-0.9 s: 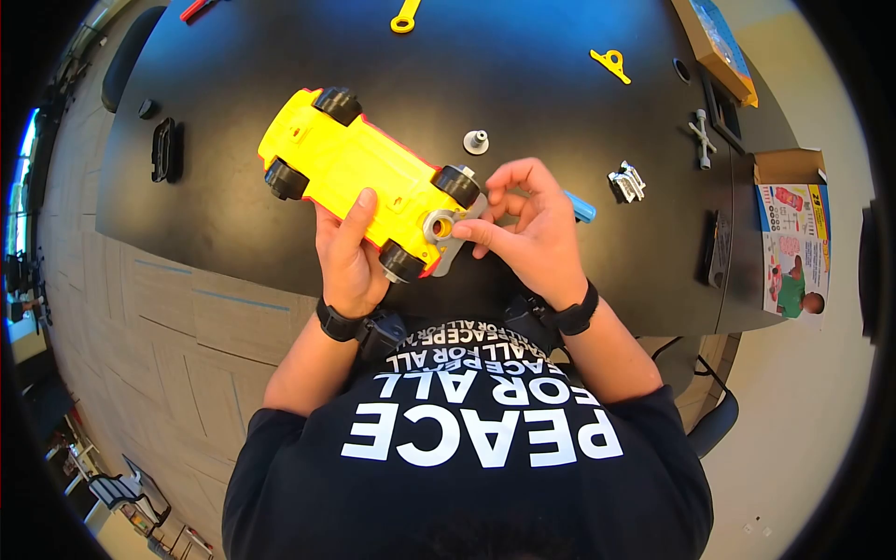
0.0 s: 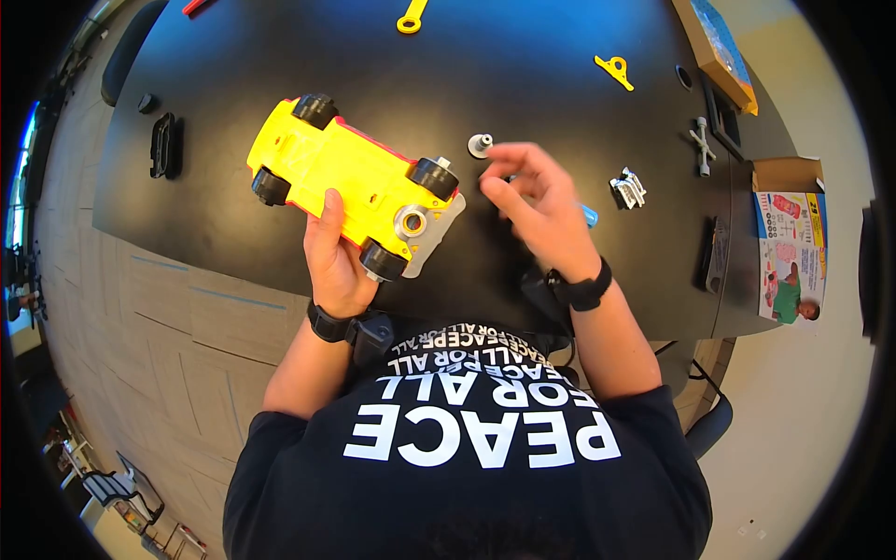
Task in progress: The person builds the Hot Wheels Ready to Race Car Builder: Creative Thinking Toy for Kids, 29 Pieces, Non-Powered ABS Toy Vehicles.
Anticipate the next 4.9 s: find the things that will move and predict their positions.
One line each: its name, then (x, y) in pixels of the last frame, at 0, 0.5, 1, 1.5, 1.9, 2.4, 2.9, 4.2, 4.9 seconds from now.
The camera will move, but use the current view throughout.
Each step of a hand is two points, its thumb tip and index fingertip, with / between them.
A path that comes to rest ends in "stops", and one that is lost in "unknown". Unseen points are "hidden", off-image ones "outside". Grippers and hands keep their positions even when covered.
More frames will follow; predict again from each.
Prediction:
red and yellow toy car: (356, 185) (350, 183) (350, 178) (350, 179) (351, 180) (353, 176) (355, 171) hidden (350, 164)
gray plastic screw: (480, 146) (510, 152) (438, 236) (420, 230) (430, 228) (434, 223) (439, 229) hidden (442, 231)
blue-handled toy screwdriver: (585, 214) (585, 214) (585, 214) (585, 214) (549, 201) (509, 212) (486, 226) (497, 228) (511, 234)
left hand: (315, 189)/(348, 157) (329, 192)/(337, 157) (344, 189)/(345, 155) (348, 188)/(345, 159) (350, 189)/(343, 157) (341, 200)/(334, 148) (352, 198)/(335, 141) unknown
right hand: (480, 186)/(488, 153) (515, 136)/(511, 124) (448, 265)/(440, 225) (426, 233)/(446, 224) (549, 208)/(564, 187) (543, 217)/(533, 191) (484, 237)/(497, 175) (494, 240)/(497, 168) (535, 241)/(533, 213)

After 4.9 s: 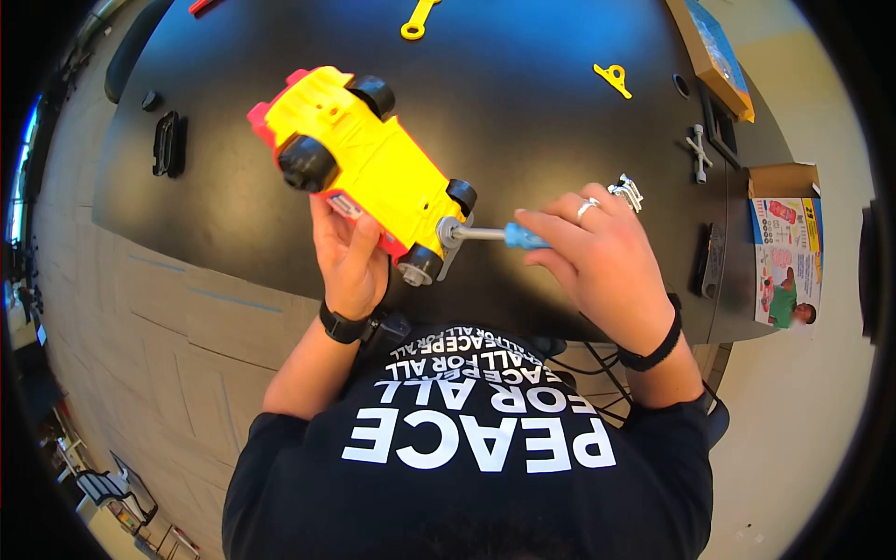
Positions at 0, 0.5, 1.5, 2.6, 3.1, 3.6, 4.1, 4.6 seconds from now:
red and yellow toy car: (364, 168) (503, 176) (530, 206) (509, 211) (512, 209) (510, 206) (529, 164) (536, 144)
blue-handled toy screwdriver: (515, 235) (655, 234) (640, 244) (600, 231) (600, 227) (601, 225) (640, 199) (640, 212)
chrome toy engine piece: (626, 193) (626, 193) (596, 217) (473, 207) (478, 207) (474, 203) (479, 147) (484, 128)
left hand: (366, 212)/(335, 155) (470, 223)/(527, 160) (521, 261)/(552, 171) (450, 215)/(473, 188) (460, 212)/(474, 193) (455, 207)/(466, 194) (462, 184)/(480, 130) (461, 164)/(485, 104)
right hand: (536, 243)/(535, 217) (647, 236)/(653, 231) (595, 241)/(612, 188) (571, 216)/(583, 190) (573, 210)/(584, 188) (571, 209)/(581, 188) (615, 196)/(626, 162) (630, 216)/(637, 208)

